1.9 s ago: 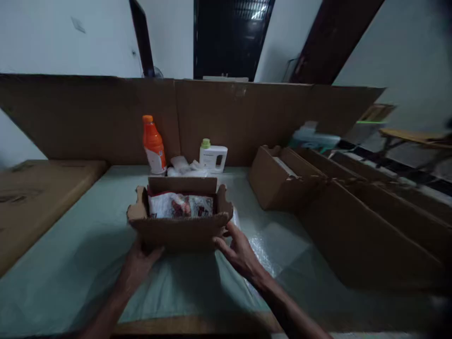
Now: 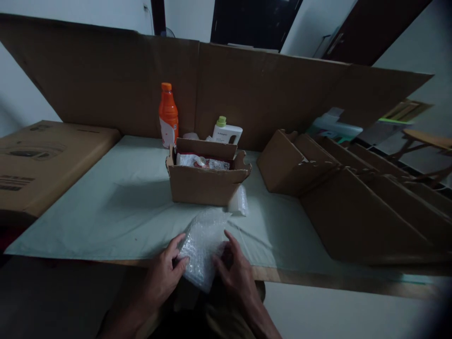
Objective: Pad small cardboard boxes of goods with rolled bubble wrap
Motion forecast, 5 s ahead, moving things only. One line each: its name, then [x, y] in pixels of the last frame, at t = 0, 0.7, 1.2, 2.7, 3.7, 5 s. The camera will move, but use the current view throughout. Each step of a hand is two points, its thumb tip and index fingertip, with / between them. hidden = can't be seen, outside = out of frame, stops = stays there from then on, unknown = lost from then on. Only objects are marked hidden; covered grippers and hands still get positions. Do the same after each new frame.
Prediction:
small cardboard box of printed packets: [206, 176] [206, 176] [209, 159] stops
bubble wrap sheet: [203, 247] [216, 226] [210, 195] [187, 238] [191, 229] [189, 252]
left hand: [185, 255]/[185, 235] [178, 202]/[164, 180] [186, 177]/[180, 163] [167, 241]/[172, 223] [176, 247]/[182, 236] [186, 256]/[190, 245]
right hand: [218, 253]/[224, 231] [239, 220]/[232, 222] [227, 179]/[225, 182] [199, 237]/[195, 239] [201, 261]/[195, 251] [201, 254]/[201, 248]

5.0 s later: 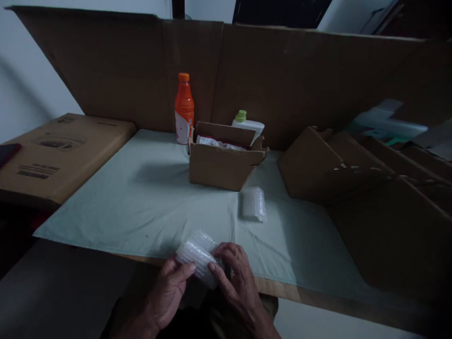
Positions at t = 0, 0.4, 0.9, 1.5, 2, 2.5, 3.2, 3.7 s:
small cardboard box of printed packets: [225, 159] [225, 159] [225, 162] [209, 214] [209, 208] [219, 210] [149, 161] [146, 158]
bubble wrap sheet: [199, 258] [226, 257] [271, 268] [200, 202] [198, 209] [140, 152] stops
left hand: [196, 263]/[201, 249] [200, 232]/[194, 211] [207, 155]/[213, 158] [162, 233]/[180, 236] [161, 232]/[170, 222] [178, 232]/[183, 221] [136, 192]/[108, 168] [155, 184]/[114, 168]
right hand: [213, 262]/[213, 254] [230, 257]/[229, 258] [279, 269]/[274, 265] [211, 201]/[212, 202] [214, 206]/[208, 202] [233, 242]/[236, 239] [172, 177]/[178, 162] [162, 187]/[164, 165]

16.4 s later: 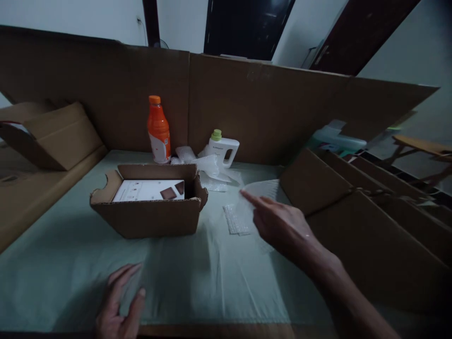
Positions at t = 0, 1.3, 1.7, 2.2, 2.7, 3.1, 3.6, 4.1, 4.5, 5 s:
long bubble wrap sheet: [260, 205] [211, 255] [221, 253] [225, 242] [225, 242] [217, 225] [233, 235] [235, 240] [230, 254] [228, 260]
small bubble wrap sheet: [238, 219] [238, 219] [248, 209] [256, 243] [263, 282] [216, 293] [217, 302] [231, 307] [228, 273] [226, 291]
left hand: [138, 283]/[136, 267] [134, 237]/[111, 219] [205, 291]/[211, 270] [217, 269]/[207, 239] [227, 289]/[225, 254] [204, 281]/[209, 278] [205, 281]/[208, 279] [222, 292]/[211, 264] [215, 274]/[207, 245] [211, 296]/[211, 277]
right hand: [254, 214]/[237, 194] [221, 219]/[217, 204] [243, 213]/[238, 212] [261, 226]/[247, 226] [274, 262]/[252, 266] [222, 213]/[221, 206] [252, 232]/[248, 225] [247, 256]/[243, 253] [241, 235]/[244, 239] [242, 248]/[242, 235]

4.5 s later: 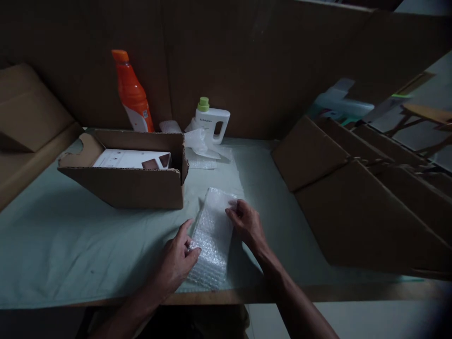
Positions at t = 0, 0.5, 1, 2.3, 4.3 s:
long bubble wrap sheet: [214, 229] [213, 234] [213, 236] [204, 237] [171, 257]
small bubble wrap sheet: [210, 247] [207, 262] [205, 264] [203, 255] [171, 259]
left hand: [198, 248]/[193, 221] [194, 267]/[197, 250] [198, 260]/[196, 249] [192, 273]/[201, 258] [160, 257]/[164, 233]
right hand: [227, 210]/[231, 214] [229, 223]/[229, 211] [223, 275]/[211, 269] [216, 272]/[205, 270] [193, 259]/[191, 249]

